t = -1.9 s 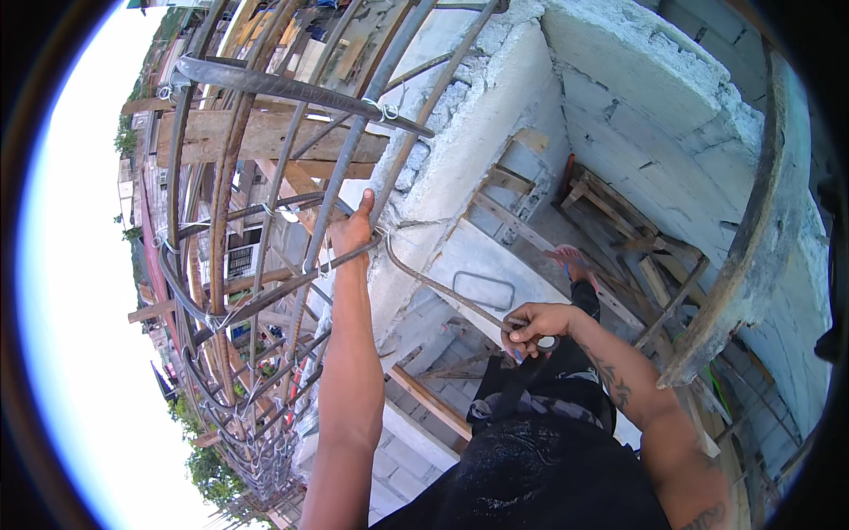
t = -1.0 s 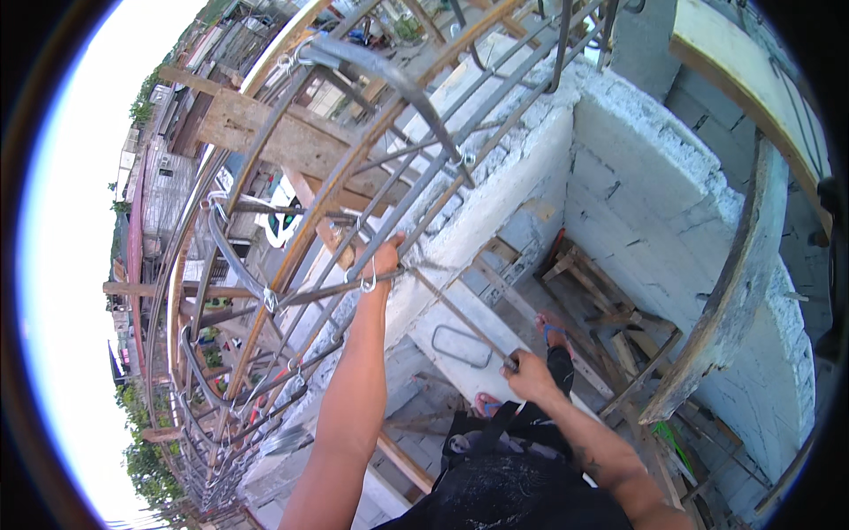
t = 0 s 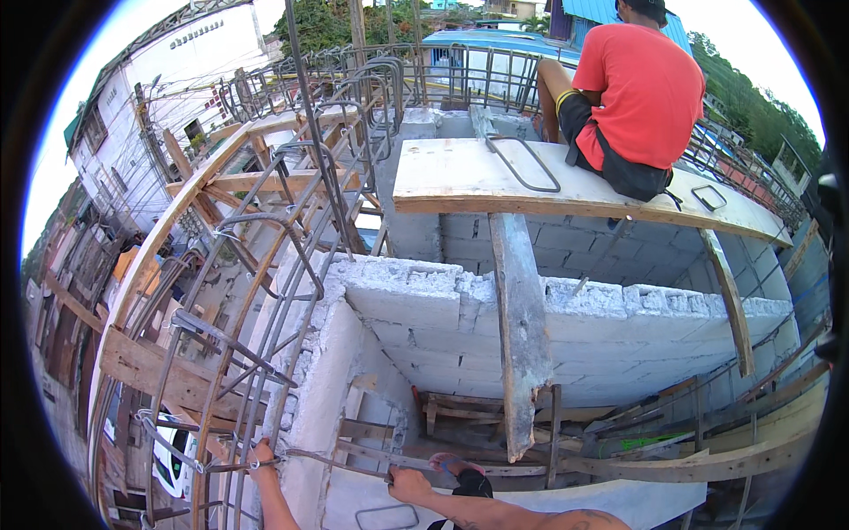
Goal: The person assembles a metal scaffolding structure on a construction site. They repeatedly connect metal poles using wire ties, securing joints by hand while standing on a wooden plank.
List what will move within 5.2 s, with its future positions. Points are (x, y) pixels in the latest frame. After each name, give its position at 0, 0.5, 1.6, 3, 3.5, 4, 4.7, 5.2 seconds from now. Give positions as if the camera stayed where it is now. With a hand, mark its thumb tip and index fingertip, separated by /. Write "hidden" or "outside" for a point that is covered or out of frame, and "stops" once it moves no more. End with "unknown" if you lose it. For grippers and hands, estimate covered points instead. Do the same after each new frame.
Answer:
bent rebar hook tool with loop handle: (345, 466) (351, 450) (342, 412) (363, 451) (356, 485) (347, 490) (343, 476) (336, 419)
left hand: (268, 440)/(255, 450) (267, 436)/(261, 451) (277, 445)/(271, 464) (278, 443)/(275, 454) (274, 446)/(273, 450) (270, 441)/(263, 449) stops
right hand: (394, 488)/(394, 479) (406, 458)/(403, 447) (392, 400)/(380, 405) (408, 433)/(414, 422) (396, 481)/(407, 499) (403, 515)/(409, 509) (386, 505)/(392, 499) (388, 410)/(391, 402)

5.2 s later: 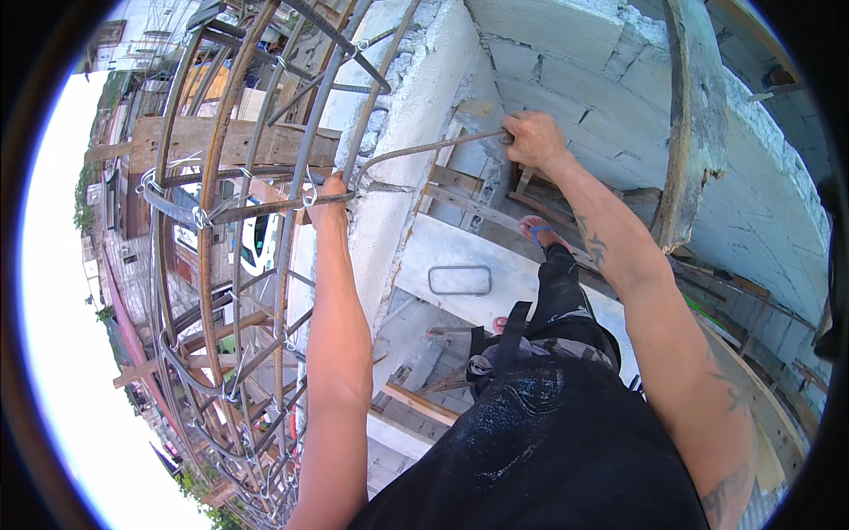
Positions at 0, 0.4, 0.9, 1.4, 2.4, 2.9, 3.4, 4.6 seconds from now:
bent rebar hook tool with loop handle: (435, 144) (438, 129) (451, 132) (447, 166) (467, 177) (455, 221) (455, 244) (447, 157)
left hand: (340, 170)/(331, 190) (345, 173)/(335, 191) (352, 189)/(346, 207) (344, 185)/(342, 201) (398, 188)/(341, 197) (387, 209)/(352, 210) (401, 223)/(347, 214) (384, 213)/(337, 189)
right hand: (506, 140)/(511, 131) (528, 123)/(514, 107) (534, 125)/(519, 141) (520, 141)/(509, 131) (530, 166)/(548, 159) (536, 225)/(537, 253) (519, 280)/(525, 283) (530, 186)/(533, 171)

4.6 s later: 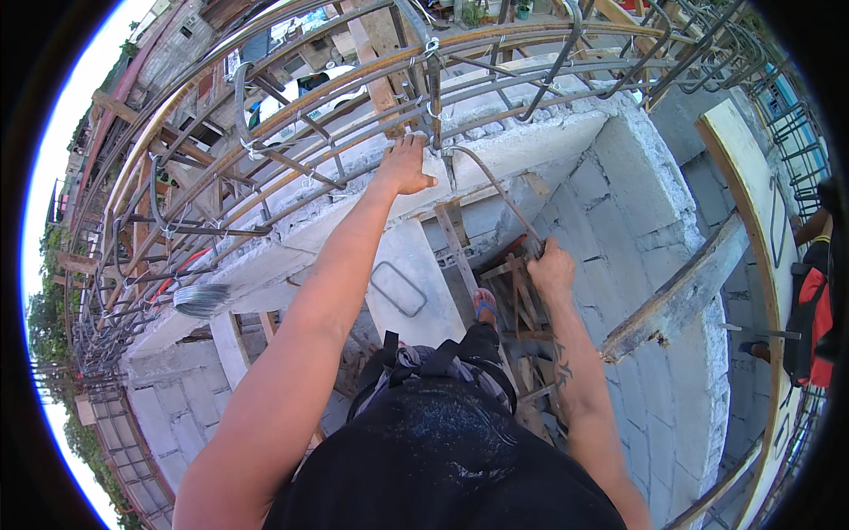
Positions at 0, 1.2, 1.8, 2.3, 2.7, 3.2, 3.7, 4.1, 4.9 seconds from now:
bent rebar hook tool with loop handle: (501, 192) (527, 231) (515, 202) (511, 198) (519, 185) (535, 164) (520, 170) (523, 187) (500, 223)
left hand: (433, 182)/(421, 137) (425, 164)/(426, 149) (423, 166)/(418, 156) (427, 168)/(420, 156) (439, 171)/(423, 150) (432, 172)/(425, 147) (437, 171)/(428, 149) (455, 177)/(430, 145) (450, 162)/(428, 143)
right hand: (533, 258)/(542, 251) (551, 296)/(559, 298) (560, 263)/(561, 262) (568, 262)/(571, 258) (578, 230)/(582, 218) (601, 198)/(586, 193) (589, 206)/(575, 220) (559, 251)/(566, 251) (500, 285)/(503, 289)

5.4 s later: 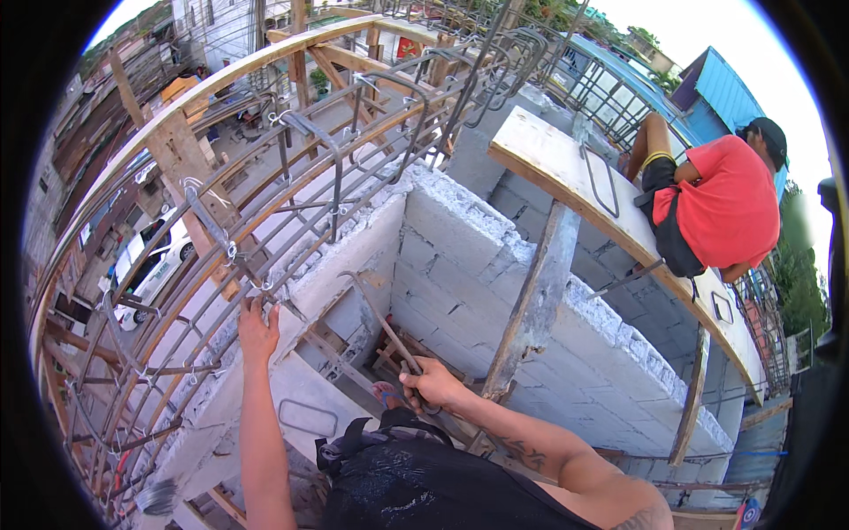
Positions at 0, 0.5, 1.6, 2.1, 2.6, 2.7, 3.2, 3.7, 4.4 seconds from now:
bent rebar hook tool with loop handle: (389, 331) (418, 315) (390, 360) (384, 408) (366, 376) (362, 370) (359, 364) (369, 348) (275, 434)
left hand: (275, 307)/(259, 297) (263, 309)/(253, 302) (174, 515)/(178, 513) (144, 477)/(149, 475) (164, 424)/(168, 426) (168, 424)/(172, 426) (181, 426)/(183, 428) (204, 459)/(204, 461) (332, 429)/(330, 424)
right hand: (400, 374)/(404, 378) (451, 360)/(455, 349) (421, 361)/(424, 351) (417, 421)/(421, 411) (399, 400)/(404, 389) (394, 395)/(399, 383) (382, 396)/(395, 388) (382, 374)/(399, 372) (349, 427)/(335, 411)

